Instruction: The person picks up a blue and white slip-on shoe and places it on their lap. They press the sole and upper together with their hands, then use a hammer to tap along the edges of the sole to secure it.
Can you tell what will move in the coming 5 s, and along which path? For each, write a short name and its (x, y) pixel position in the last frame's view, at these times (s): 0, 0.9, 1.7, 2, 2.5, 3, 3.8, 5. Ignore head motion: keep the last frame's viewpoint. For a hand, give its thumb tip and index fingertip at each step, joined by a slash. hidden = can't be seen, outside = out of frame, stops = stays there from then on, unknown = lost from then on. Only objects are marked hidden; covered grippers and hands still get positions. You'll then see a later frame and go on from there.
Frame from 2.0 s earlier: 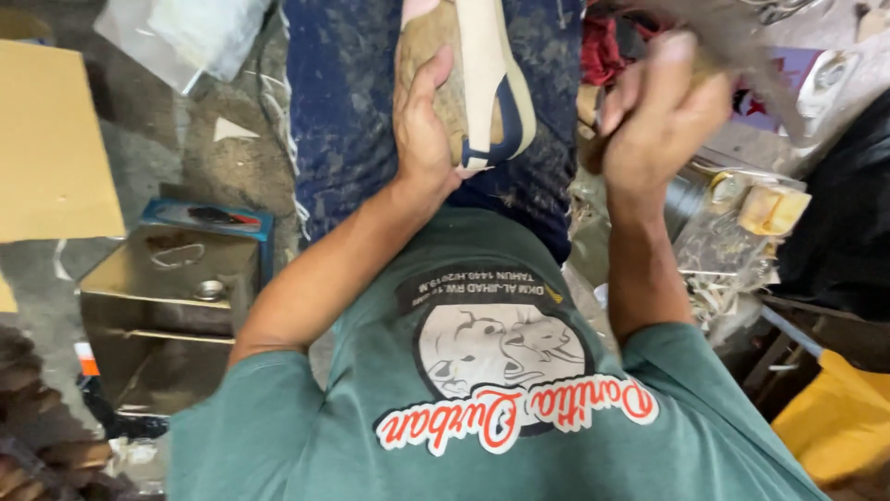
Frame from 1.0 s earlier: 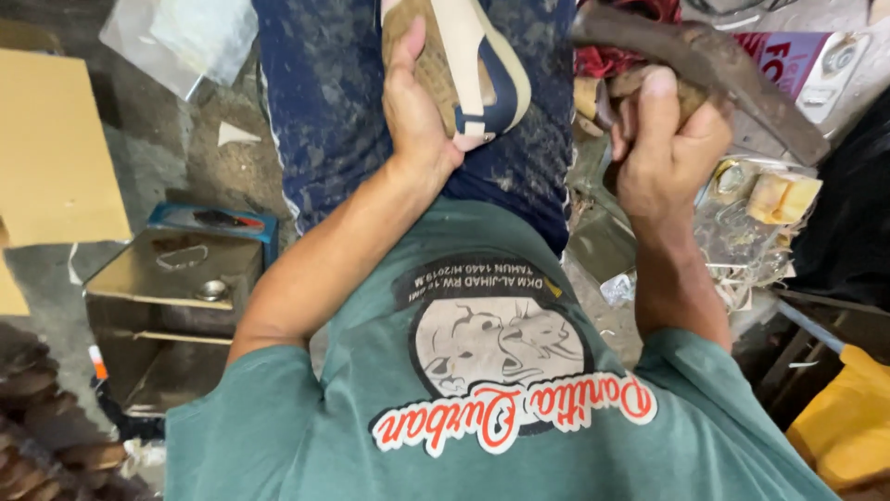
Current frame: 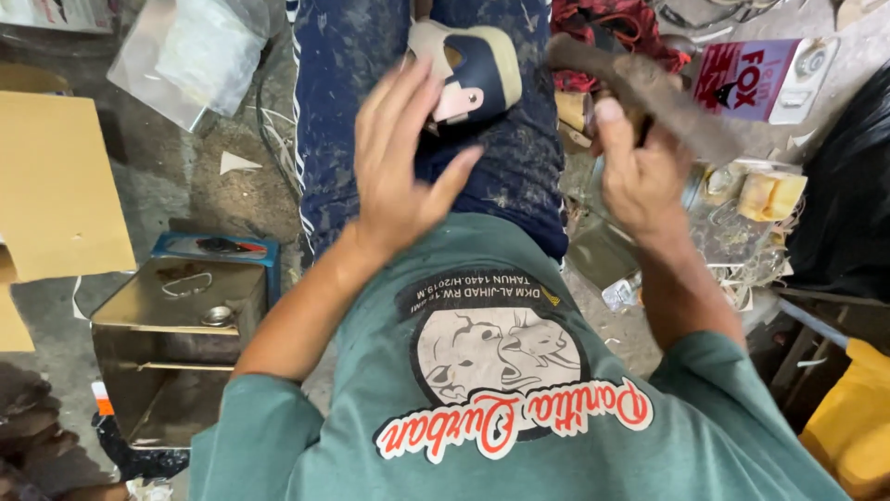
cream and navy shoe with pink straps: (466, 72) (454, 52) (448, 101) (431, 98) (425, 98) (426, 101) (390, 68) (402, 29)
metal hammer with wooden handle: (642, 95) (616, 62) (655, 48) outside outside (585, 66) (671, 84) outside
left hand: (474, 155)/(435, 94) (466, 93)/(446, 38) (438, 49)/outside (410, 38)/outside (399, 35)/outside (398, 37)/outside (256, 68)/(256, 8) (325, 43)/(313, 1)
right hand: (612, 106)/(606, 107) (591, 81)/(584, 88) (616, 55)/(602, 72) (638, 1)/(615, 1) outside/(554, 56) (546, 80)/(522, 94) (645, 86)/(605, 126) (631, 19)/(606, 74)

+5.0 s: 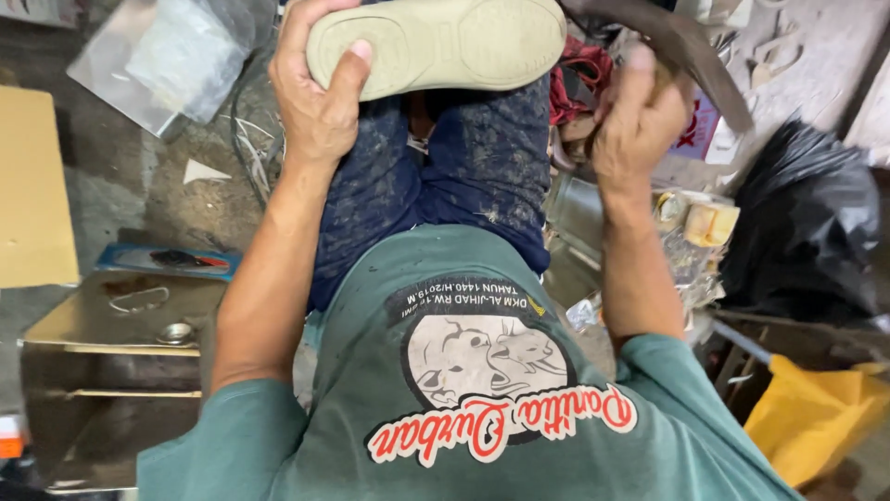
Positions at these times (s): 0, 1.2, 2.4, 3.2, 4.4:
cream and navy shoe with pink straps: (438, 45) (439, 40) (423, 41) (496, 124) (443, 100)
metal hammer with wooden handle: (670, 49) (688, 65) (462, 89) (680, 125) outside
left hand: (365, 49)/(357, 10) (365, 38)/outside (274, 51)/(358, 15) (459, 192)/(457, 91) (443, 154)/(400, 90)
right hand: (630, 62)/(603, 107) (649, 75)/(639, 98) (427, 102)/(434, 95) (655, 113)/(638, 116) outside/(584, 36)

